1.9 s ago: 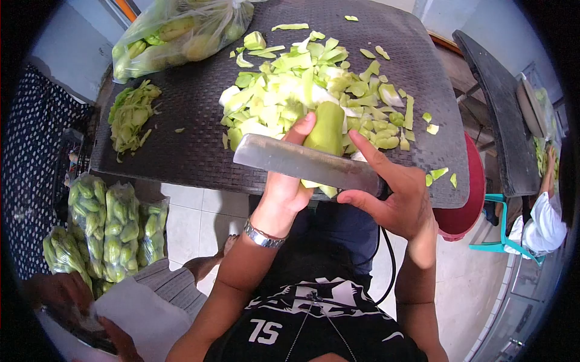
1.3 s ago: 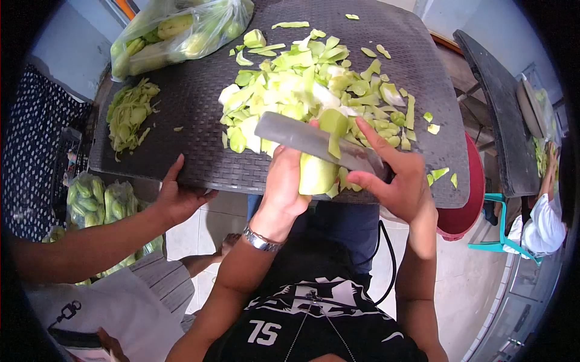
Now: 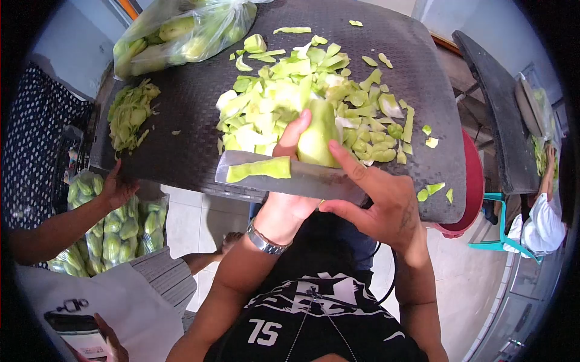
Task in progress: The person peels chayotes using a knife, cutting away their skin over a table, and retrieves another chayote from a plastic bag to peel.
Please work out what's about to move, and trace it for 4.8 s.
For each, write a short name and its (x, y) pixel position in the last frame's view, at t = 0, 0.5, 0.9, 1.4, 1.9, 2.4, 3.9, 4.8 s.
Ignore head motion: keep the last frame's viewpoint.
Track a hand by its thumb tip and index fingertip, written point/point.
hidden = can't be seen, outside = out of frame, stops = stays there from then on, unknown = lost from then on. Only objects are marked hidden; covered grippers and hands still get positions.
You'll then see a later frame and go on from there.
partly peeled chayote: (318, 140) (315, 136) (318, 137) (321, 159) (322, 141) (320, 139) (312, 140) (317, 138)
wide-bladed kitchen knife: (299, 179) (296, 173) (305, 170) (324, 141) (307, 165) (304, 163) (296, 179) (305, 165)
left hand: (295, 125)/(329, 111) (294, 106)/(328, 105) (297, 115)/(330, 113) (295, 130)/(328, 128) (299, 120)/(328, 122) (294, 123)/(325, 121) (284, 115)/(321, 120) (294, 119)/(327, 118)
right hand: (328, 211)/(335, 143) (326, 202)/(332, 136) (337, 202)/(337, 144) (346, 180)/(353, 122) (336, 193)/(346, 127) (332, 195)/(345, 126) (324, 204)/(334, 141) (345, 198)/(338, 147)

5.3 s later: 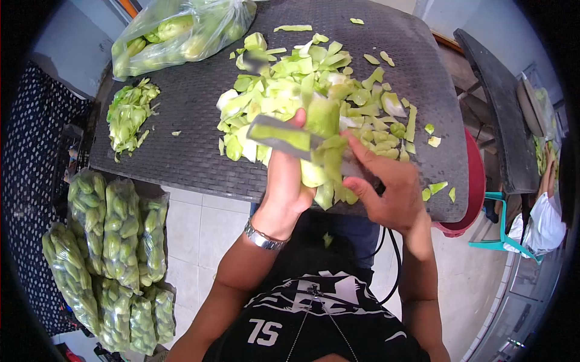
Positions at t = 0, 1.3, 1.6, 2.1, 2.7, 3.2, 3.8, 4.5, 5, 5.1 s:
partly peeled chayote: (321, 136) (320, 133) (323, 135) (314, 152) (320, 134) (324, 136) (326, 135) (330, 139) (323, 150) (321, 150)
wide-bladed kitchen knife: (315, 149) (307, 153) (310, 152) (379, 116) (304, 173) (304, 174) (310, 168) (320, 166) (339, 151) (339, 148)
left hand: (293, 113)/(325, 111) (291, 115)/(321, 114) (297, 120)/(325, 119) (295, 121)/(327, 127) (296, 111)/(333, 121) (303, 113)/(334, 118) (321, 158)/(320, 114) (306, 126)/(323, 114) (298, 122)/(323, 118) (299, 124)/(325, 121)
right hand: (343, 181)/(351, 132) (339, 184)/(351, 151) (340, 182)/(350, 146) (391, 138)/(390, 138) (331, 206)/(351, 167) (335, 204)/(345, 141) (339, 199)/(345, 138) (347, 195)/(356, 133) (359, 177)/(364, 127) (361, 172)/(366, 126)

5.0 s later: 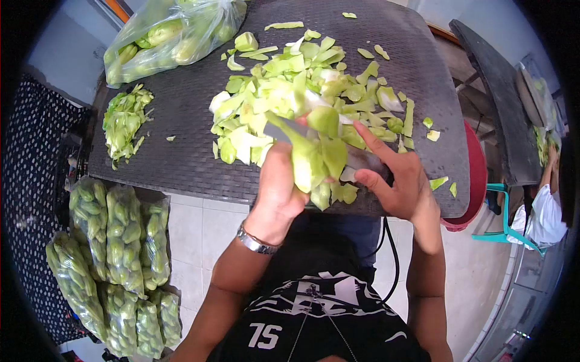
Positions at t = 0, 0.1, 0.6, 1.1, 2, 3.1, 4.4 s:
partly peeled chayote: (317, 150) (315, 150) (310, 159) (298, 138) (316, 126) (313, 130) (311, 138)
wide-bladed kitchen knife: (333, 150) (333, 147) (353, 131) (333, 140) (326, 151) (300, 148) (290, 178)
left hand: (290, 123)/(316, 117) (291, 124)/(318, 120) (294, 125)/(324, 126) (268, 108)/(307, 104) (285, 108)/(323, 107) (285, 113)/(305, 103) (298, 179)/(307, 112)
right hand: (354, 177)/(359, 124) (356, 171)/(360, 123) (378, 157)/(379, 119) (361, 165)/(371, 161) (353, 175)/(367, 151) (330, 175)/(352, 151) (323, 204)/(331, 132)

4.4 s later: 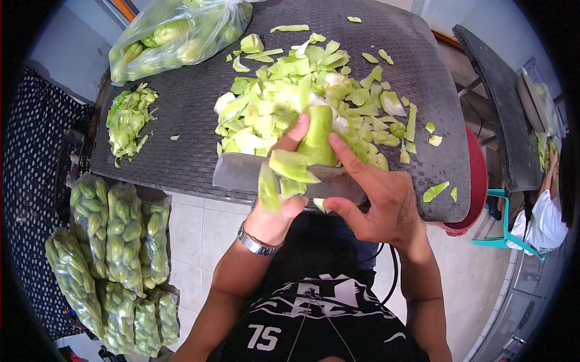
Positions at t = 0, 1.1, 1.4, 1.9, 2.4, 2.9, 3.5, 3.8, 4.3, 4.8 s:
partly peeled chayote: (316, 140) (305, 158) (299, 143) (312, 133) (305, 155) (316, 135) (321, 143) (324, 141) (325, 149) (323, 163)
wide-bladed kitchen knife: (295, 179) (365, 111) (376, 123) (296, 161) (372, 118) (290, 173) (308, 155) (300, 169) (311, 165) (318, 154)
left hand: (303, 181)/(312, 115) (292, 125)/(313, 127) (286, 116)/(305, 113) (284, 118)/(305, 108) (293, 130)/(314, 131) (293, 123)/(317, 118) (290, 138)/(315, 120) (292, 127)/(315, 115) (294, 129)/(325, 127) (287, 138)/(320, 129)
right hand: (326, 205)/(336, 135) (384, 138)/(390, 114) (398, 126)/(372, 159) (325, 192)/(347, 122) (376, 132)/(382, 119) (325, 208)/(347, 132) (337, 191)/(355, 119) (334, 199)/(353, 122) (343, 193)/(358, 118) (347, 183)/(366, 115)

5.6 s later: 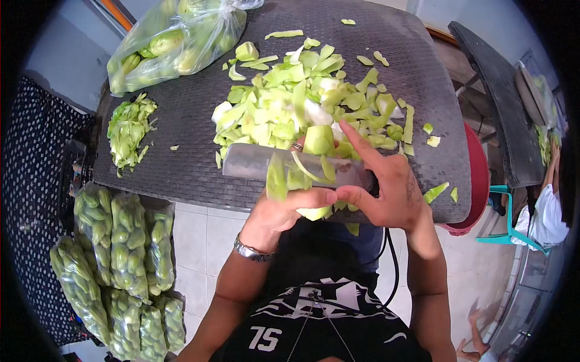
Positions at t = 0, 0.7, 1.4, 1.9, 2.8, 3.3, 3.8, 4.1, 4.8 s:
partly peeled chayote: (316, 167) (303, 170) (311, 141) (318, 142) (309, 144) (319, 137) (320, 142) (310, 160) (303, 160)
wide-bladed kitchen knife: (301, 169) (349, 123) (282, 185) (302, 173) (347, 112) (290, 165) (296, 161) (325, 145) (348, 117)
left hand: (331, 194)/(329, 138) (300, 162)/(323, 147) (284, 109)/(319, 113) (296, 112)/(312, 104) (284, 110)/(317, 111) (294, 118)/(322, 110) (293, 124)/(318, 116) (282, 136)/(309, 128) (272, 131)/(308, 125)
right hand: (339, 193)/(349, 123) (369, 150)/(378, 120) (319, 211)/(332, 139) (331, 199)/(345, 129) (364, 149)/(366, 135) (323, 191)/(346, 117) (327, 192)/(350, 119) (349, 174)/(371, 113) (365, 148)/(368, 134)

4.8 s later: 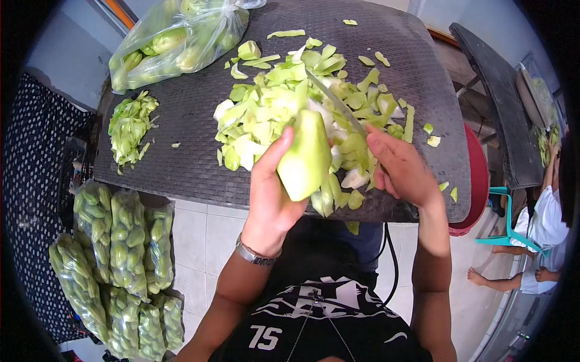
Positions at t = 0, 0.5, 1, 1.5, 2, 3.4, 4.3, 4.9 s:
partly peeled chayote: (304, 157) (318, 143) (314, 143) (314, 146) (317, 148) (322, 177) (321, 175) (318, 148)
wide-bladed kitchen knife: (349, 116) (297, 167) (293, 186) (304, 173) (309, 169) (322, 134) (328, 133) (289, 184)
left hand: (274, 128)/(310, 123) (290, 126)/(316, 119) (296, 135)/(302, 114) (287, 131)/(317, 125) (291, 131)/(320, 125) (305, 152)/(320, 146) (301, 151)/(317, 145) (300, 160)/(312, 118)
right hand: (366, 146)/(369, 133) (327, 203)/(345, 129) (323, 211)/(339, 137) (338, 203)/(334, 153) (339, 197)/(338, 145) (350, 172)/(360, 114) (354, 164)/(368, 108) (324, 213)/(339, 143)

